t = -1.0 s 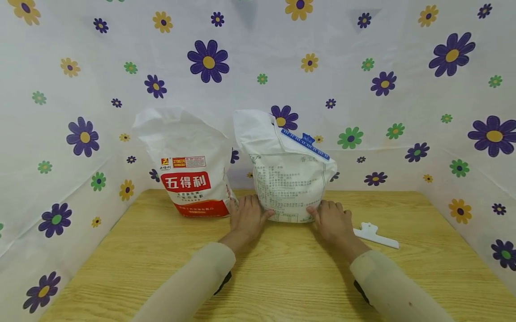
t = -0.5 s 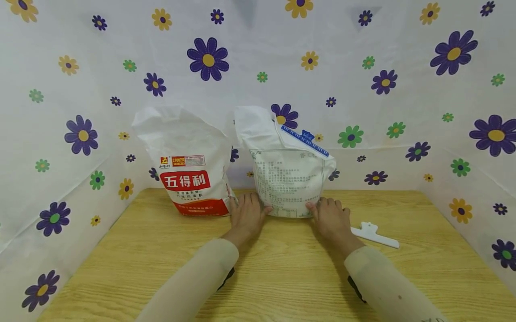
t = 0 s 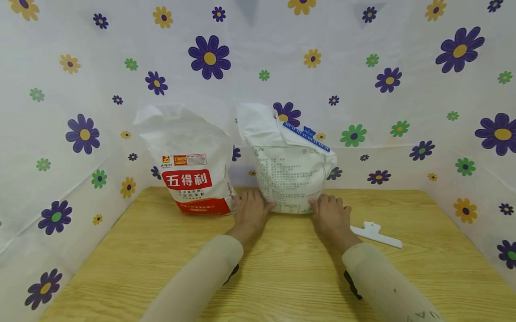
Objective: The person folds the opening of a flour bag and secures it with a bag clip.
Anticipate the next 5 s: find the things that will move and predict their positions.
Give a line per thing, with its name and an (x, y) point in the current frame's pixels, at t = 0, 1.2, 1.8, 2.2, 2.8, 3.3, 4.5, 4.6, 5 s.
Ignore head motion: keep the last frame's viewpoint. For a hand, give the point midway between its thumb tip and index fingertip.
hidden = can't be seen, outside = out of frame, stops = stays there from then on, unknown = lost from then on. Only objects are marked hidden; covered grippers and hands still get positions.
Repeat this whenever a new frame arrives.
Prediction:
white flour bag with red label: (190, 164) (190, 164) (190, 164) (190, 164) (190, 164) (190, 164) (192, 167) (195, 169) (202, 172)
left hand: (258, 199) (258, 195) (257, 194) (250, 186) (238, 166) (231, 146) (219, 138) (221, 139) (228, 144)
right hand: (306, 198) (304, 196) (291, 202) (281, 204) (271, 207) (259, 209) (241, 212) (240, 212) (237, 215)

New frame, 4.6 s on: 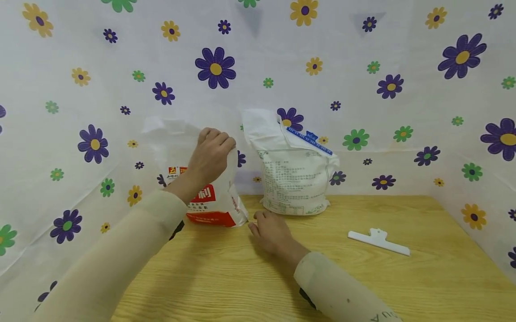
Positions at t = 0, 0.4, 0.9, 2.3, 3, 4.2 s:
white flour bag with red label: (201, 175) (208, 179) (215, 183) (224, 190) (229, 191) (239, 193)
left hand: (226, 146) (233, 150) (239, 154) (225, 140) (219, 134) (217, 139)
right hand: (245, 218) (242, 222) (250, 223) (254, 232) (260, 236) (271, 239)

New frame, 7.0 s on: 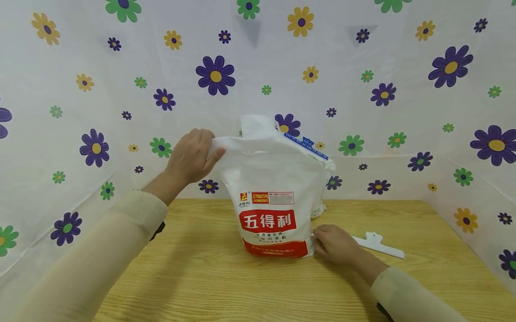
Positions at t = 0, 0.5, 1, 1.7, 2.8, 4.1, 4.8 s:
left hand: (214, 146) (220, 147) (233, 144) (271, 141) (274, 172) (277, 161) (275, 163)
right hand: (304, 237) (310, 237) (316, 229) (318, 156) (297, 170) (308, 174) (331, 191)

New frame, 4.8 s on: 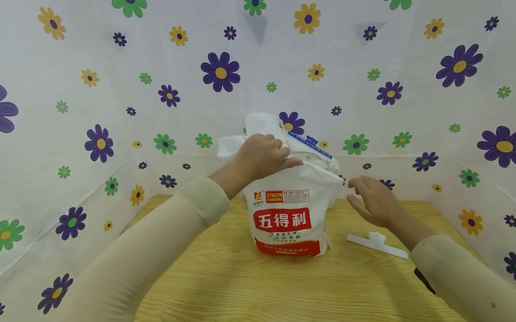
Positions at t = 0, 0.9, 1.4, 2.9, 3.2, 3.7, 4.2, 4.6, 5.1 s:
white bag clip: (377, 244) (377, 244) (377, 244) (378, 245) (381, 235) (382, 216) (378, 201) (375, 191) (371, 186)
right hand: (335, 190) (355, 213) (355, 220) (363, 225) (370, 216) (370, 199) (366, 185) (365, 174) (361, 169)

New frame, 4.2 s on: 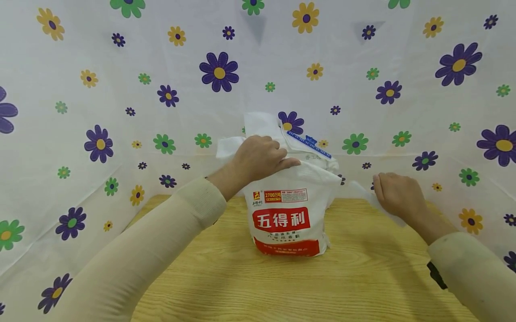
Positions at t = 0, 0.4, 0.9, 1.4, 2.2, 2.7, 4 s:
white bag clip: (374, 200) (371, 191) (367, 186) (358, 183) (337, 174) (325, 168) (296, 166)
right hand: (365, 184) (364, 174) (359, 169) (351, 170) (332, 164) (324, 159) (290, 154)

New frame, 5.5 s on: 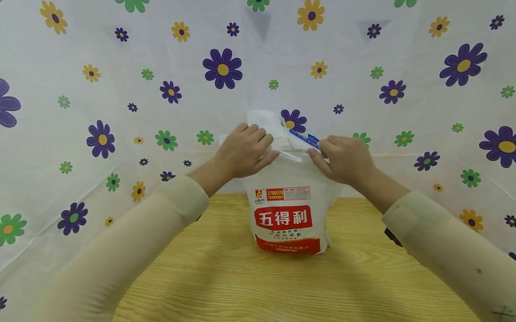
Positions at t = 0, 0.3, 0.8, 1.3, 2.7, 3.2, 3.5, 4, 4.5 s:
white bag clip: (301, 162) (301, 162) (301, 162) (301, 162) (301, 162) (301, 162) (301, 162) (315, 164) (314, 164)
left hand: (264, 149) (251, 141) (228, 140) (213, 151) (245, 212) (251, 219) stops
right hand: (306, 156) (317, 157) (333, 165) (336, 179) (308, 224) stops

